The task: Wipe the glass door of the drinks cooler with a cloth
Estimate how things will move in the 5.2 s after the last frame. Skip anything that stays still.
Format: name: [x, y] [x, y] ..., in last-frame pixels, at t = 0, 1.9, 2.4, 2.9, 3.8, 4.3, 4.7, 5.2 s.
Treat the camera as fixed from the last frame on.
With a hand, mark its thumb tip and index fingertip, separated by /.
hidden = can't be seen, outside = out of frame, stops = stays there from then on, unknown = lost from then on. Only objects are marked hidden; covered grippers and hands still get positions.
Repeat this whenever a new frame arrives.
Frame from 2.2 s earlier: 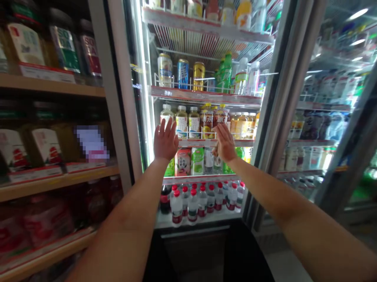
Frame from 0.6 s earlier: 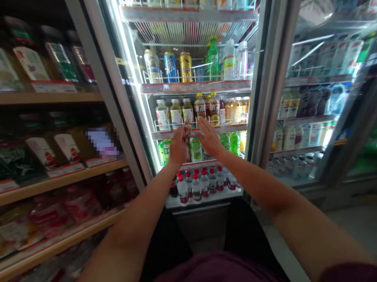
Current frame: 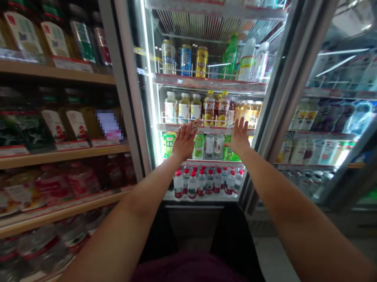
small pale wiping cloth: [195, 125] [200, 130] [197, 123] [198, 120] [194, 122] [186, 122] [174, 119] [170, 125]
left hand: [194, 142]/[197, 130] [191, 141]/[203, 131] [187, 135]/[198, 124] [188, 135]/[199, 124] [186, 138]/[198, 127] [179, 140]/[189, 126] [172, 137]/[178, 123] [167, 139]/[173, 124]

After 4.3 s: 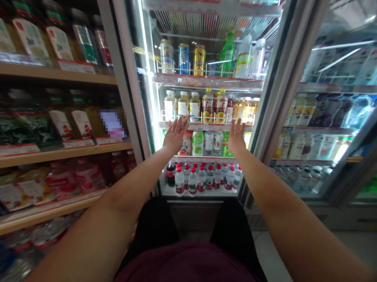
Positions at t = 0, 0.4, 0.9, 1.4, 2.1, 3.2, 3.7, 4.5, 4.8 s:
small pale wiping cloth: [184, 120] [173, 117] [170, 123] [172, 128] [183, 123] [204, 127] [209, 129] stops
left hand: [178, 137]/[188, 124] [172, 134]/[178, 121] [167, 136]/[172, 122] [167, 140]/[177, 127] [175, 135]/[186, 120] [195, 135]/[208, 128] [198, 137]/[212, 130] stops
right hand: [223, 143]/[233, 121] [223, 143]/[233, 121] [223, 142]/[233, 121] [221, 141]/[233, 121] [221, 142]/[233, 120] [221, 141]/[233, 121] [222, 142]/[233, 121] [222, 125]/[235, 105] [223, 127]/[235, 104]

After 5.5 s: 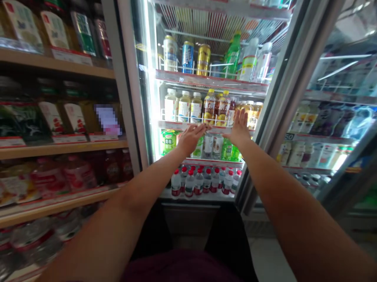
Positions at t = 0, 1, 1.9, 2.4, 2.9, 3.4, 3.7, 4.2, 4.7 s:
small pale wiping cloth: [204, 128] [196, 135] [188, 129] [181, 122] [179, 124] [180, 128] [182, 130] [186, 132] [191, 129]
left hand: [196, 137]/[206, 130] [187, 140]/[198, 135] [177, 136]/[189, 129] [173, 131]/[184, 123] [169, 132]/[179, 124] [169, 133]/[181, 126] [171, 136]/[183, 128] [177, 137]/[188, 130] [182, 134]/[192, 127]

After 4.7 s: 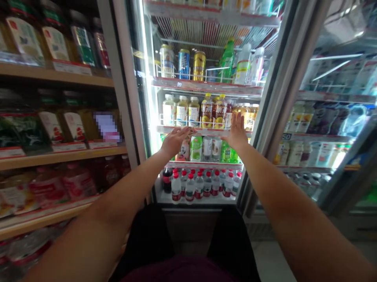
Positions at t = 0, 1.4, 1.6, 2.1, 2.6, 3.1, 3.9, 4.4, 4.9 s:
small pale wiping cloth: [189, 132] [203, 129] [203, 132] [204, 128] [204, 127] [209, 129] [209, 131] [207, 133] [203, 131]
left hand: [181, 137]/[191, 130] [193, 138]/[203, 130] [194, 138]/[204, 131] [194, 135]/[204, 128] [197, 135]/[206, 128] [198, 137]/[209, 129] [198, 138]/[210, 131] [196, 138]/[208, 131] [194, 137]/[204, 130]

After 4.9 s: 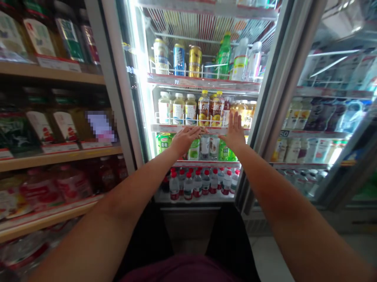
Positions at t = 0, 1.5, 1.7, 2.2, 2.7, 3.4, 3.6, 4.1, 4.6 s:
small pale wiping cloth: [200, 130] [198, 129] [197, 129] [196, 132] [196, 126] [193, 129] [193, 131] stops
left hand: [191, 136]/[201, 129] [187, 135]/[196, 128] [187, 136]/[196, 129] [187, 137]/[196, 131] [184, 134]/[196, 126] [185, 134]/[195, 127] [184, 135]/[194, 128] [182, 137]/[193, 132] [182, 136]/[193, 130]

